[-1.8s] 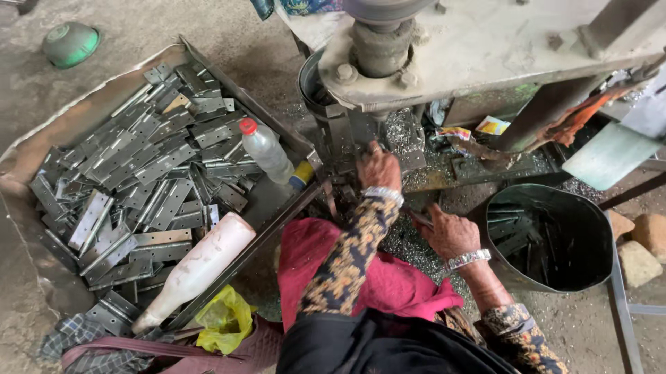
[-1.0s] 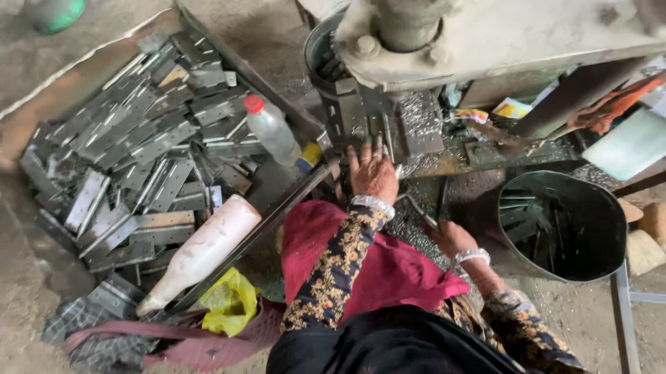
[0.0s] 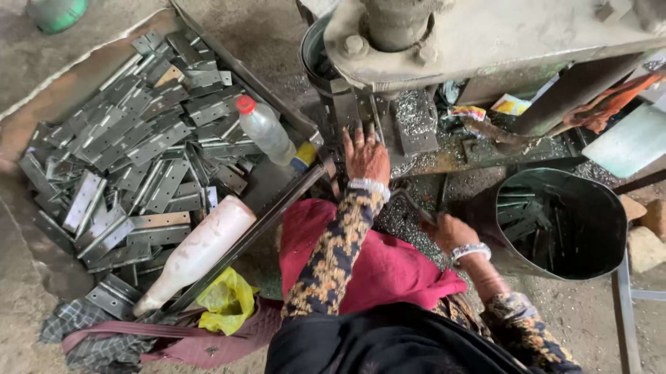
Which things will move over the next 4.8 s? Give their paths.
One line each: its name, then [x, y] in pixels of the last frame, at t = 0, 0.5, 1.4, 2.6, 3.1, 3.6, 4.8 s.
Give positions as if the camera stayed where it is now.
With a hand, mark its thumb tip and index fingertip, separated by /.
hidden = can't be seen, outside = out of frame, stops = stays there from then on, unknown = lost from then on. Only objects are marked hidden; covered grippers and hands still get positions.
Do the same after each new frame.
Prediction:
bent metal press lever: [418, 209] [418, 208] [419, 207] [411, 189] [413, 194] [418, 209] [419, 204]
steel hinge: [370, 123] [372, 110] [368, 90] [365, 107] [365, 107] hidden hidden
steel hinge: hidden hidden hidden [219, 151] [377, 148] [376, 129] [371, 109]
left hand: [385, 150]/[377, 146] [379, 129]/[374, 124] [374, 114]/[371, 105] [226, 149]/[213, 147] [391, 171]/[396, 149] [397, 156]/[380, 143] [375, 126]/[372, 112]
right hand: [422, 222]/[437, 224] [421, 220]/[437, 222] [420, 219]/[431, 216] [425, 188]/[434, 182] [420, 197]/[433, 181] [421, 223]/[434, 224] [427, 220]/[442, 220]

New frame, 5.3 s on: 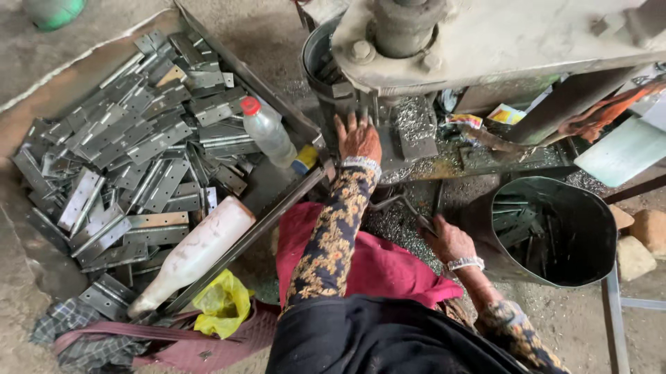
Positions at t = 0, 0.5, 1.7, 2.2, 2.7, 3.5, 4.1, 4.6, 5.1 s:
bent metal press lever: [415, 214] [417, 206] [411, 212] [413, 203] [412, 207] [416, 213] [411, 219] [408, 204] [403, 194]
steel hinge: hidden [374, 111] [370, 147] [373, 127] [371, 118] [373, 115] [363, 111] stops
left hand: [376, 133]/[370, 125] [398, 144]/[395, 126] [382, 169]/[372, 157] [384, 157]/[376, 152] [380, 149]/[377, 143] [377, 144]/[375, 134] [369, 137]/[366, 122] [245, 174]/[235, 162] [248, 157]/[236, 132]
right hand: [422, 232]/[435, 225] [425, 216]/[440, 199] [421, 230]/[436, 234] [425, 224]/[438, 228] [423, 227]/[437, 229] [416, 232]/[429, 233] [415, 239]/[428, 239] [424, 200]/[437, 190] [417, 189]/[429, 188]

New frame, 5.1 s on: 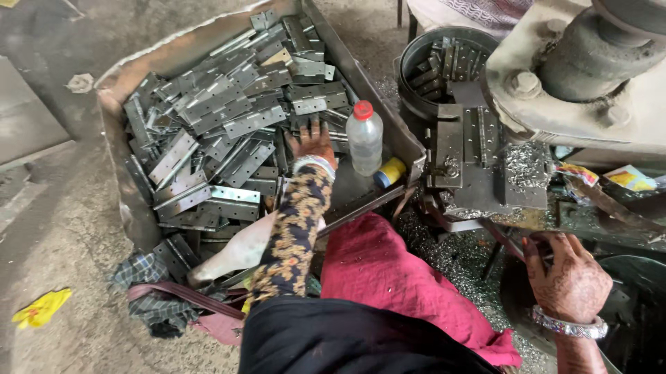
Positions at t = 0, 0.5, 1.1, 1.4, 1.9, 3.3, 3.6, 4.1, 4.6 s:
bent metal press lever: [504, 240] [505, 246] [505, 246] [512, 238] [493, 245] [483, 248] [483, 258] [494, 258] [512, 253]
steel hinge: hidden [314, 140] [342, 177] [482, 182] [474, 158] [471, 143] [469, 145] [472, 135] hidden
left hand: [328, 150]/[322, 121] [309, 139]/[308, 127] [340, 173]/[334, 159] [490, 211]/[492, 194] [483, 195]/[474, 181] [470, 178]/[467, 166] [470, 172]/[466, 160] [478, 167]/[469, 157] [516, 164]/[512, 150]
right hand: [525, 241]/[539, 243] [525, 247]/[537, 245] [523, 244]/[536, 239] [523, 249]/[540, 238] [501, 267]/[520, 267] [494, 272]/[513, 281] [489, 279]/[501, 286] [500, 276]/[523, 265] [516, 257]/[538, 242]

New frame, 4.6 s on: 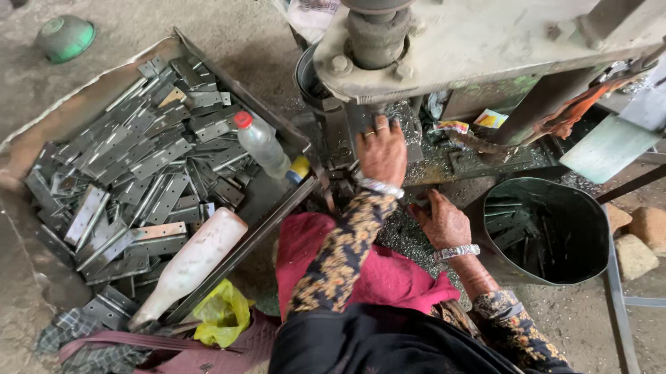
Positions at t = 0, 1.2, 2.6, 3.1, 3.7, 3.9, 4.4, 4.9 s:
bent metal press lever: [412, 207] [404, 224] [404, 211] [405, 211] [405, 213] [402, 211] [409, 215] [408, 223]
steel hinge: [366, 119] [356, 137] [361, 120] [361, 120] [361, 120] [361, 120] hidden hidden
steel hinge: hidden hidden hidden hidden [235, 170] [315, 175] [368, 160] [362, 146]
left hand: [393, 134]/[387, 124] [371, 160]/[365, 156] [233, 166]/[232, 167] [237, 158]/[232, 150] [235, 175]/[214, 168] [301, 180]/[295, 164] [387, 191]/[370, 167] [372, 175]/[368, 170]
right hand: [414, 209]/[429, 192] [410, 238]/[423, 236] [424, 214]/[432, 195] [418, 213]/[427, 197] [416, 216]/[424, 204] [410, 218]/[423, 209] [408, 224]/[423, 210] [412, 237]/[426, 239]

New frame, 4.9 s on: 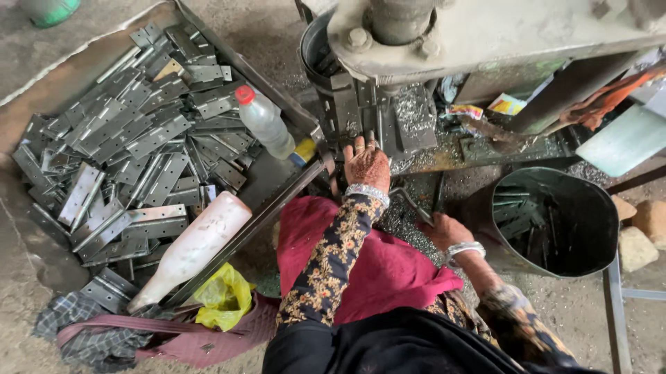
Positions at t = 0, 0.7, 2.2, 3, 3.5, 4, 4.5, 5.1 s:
bent metal press lever: [416, 208] [413, 211] [417, 194] [415, 199] [416, 208] [414, 200] [415, 201] [417, 209]
steel hinge: [374, 127] [369, 108] hidden hidden hidden hidden hidden hidden
steel hinge: hidden hidden [383, 144] [375, 136] [374, 135] [372, 121] [370, 105] [369, 96]
left hand: [383, 157]/[378, 153] [383, 133]/[376, 120] [376, 153]/[372, 130] [389, 155]/[378, 148] [384, 158]/[376, 145] [383, 151]/[374, 139] [381, 135]/[374, 127] [379, 113]/[372, 104]
right hand: [420, 223]/[434, 225] [418, 225]/[431, 225] [417, 211]/[434, 201] [415, 216]/[428, 202] [420, 221]/[436, 223] [423, 221]/[439, 219] [423, 221]/[439, 225] [421, 224]/[432, 219]

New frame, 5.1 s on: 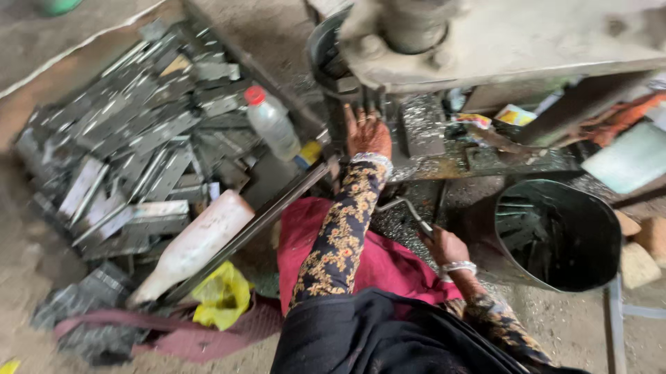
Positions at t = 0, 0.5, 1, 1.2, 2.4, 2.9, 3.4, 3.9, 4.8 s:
bent metal press lever: [417, 217] [416, 204] [419, 204] [416, 199] [420, 194] [419, 212] [421, 220] [418, 222] [417, 208]
steel hinge: hidden hidden [233, 113] [240, 114] [357, 137] [382, 141] [375, 125] [376, 118] hidden
left hand: [382, 121]/[375, 112] [231, 136]/[224, 132] [237, 123]/[232, 113] [235, 124]/[235, 121] [350, 164]/[361, 146] [394, 174]/[384, 162] [392, 156]/[384, 147] [390, 144]/[382, 129] [381, 194]/[375, 176]
right hand: [421, 233]/[432, 227] [435, 198]/[454, 185] [436, 196]/[451, 185] [432, 198]/[444, 189] [425, 204]/[439, 192] [426, 232]/[442, 232] [424, 233]/[438, 237] [420, 234]/[432, 239] [420, 217]/[432, 199]

